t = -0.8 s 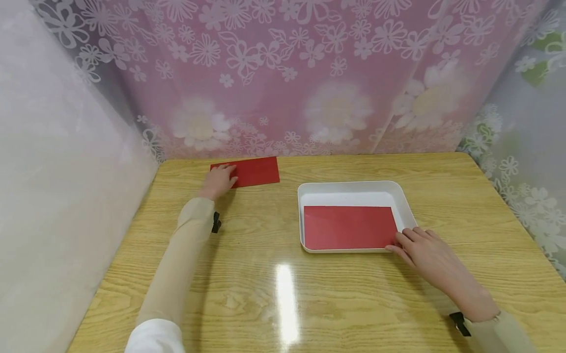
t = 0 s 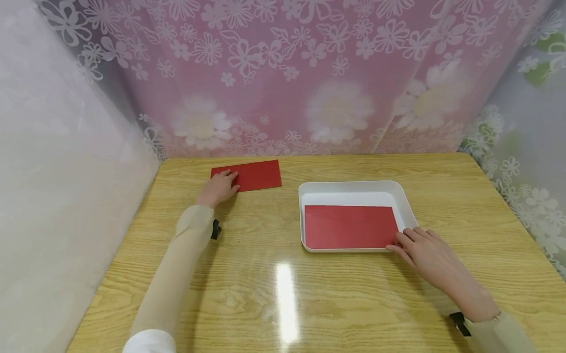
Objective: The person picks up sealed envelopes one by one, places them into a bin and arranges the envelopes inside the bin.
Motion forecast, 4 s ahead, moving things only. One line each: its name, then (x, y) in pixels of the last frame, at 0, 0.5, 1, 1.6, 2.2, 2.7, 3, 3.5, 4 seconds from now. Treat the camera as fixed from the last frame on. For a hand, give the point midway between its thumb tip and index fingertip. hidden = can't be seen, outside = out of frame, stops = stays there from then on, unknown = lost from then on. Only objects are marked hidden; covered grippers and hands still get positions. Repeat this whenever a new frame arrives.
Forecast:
red envelope: (246, 177) (247, 187) (249, 195) (250, 197) (250, 204) (249, 199) (250, 199) (257, 184) (288, 171)
left hand: (245, 180) (246, 190) (247, 199) (250, 196) (249, 201) (249, 191) (248, 184) (256, 169) (285, 156)

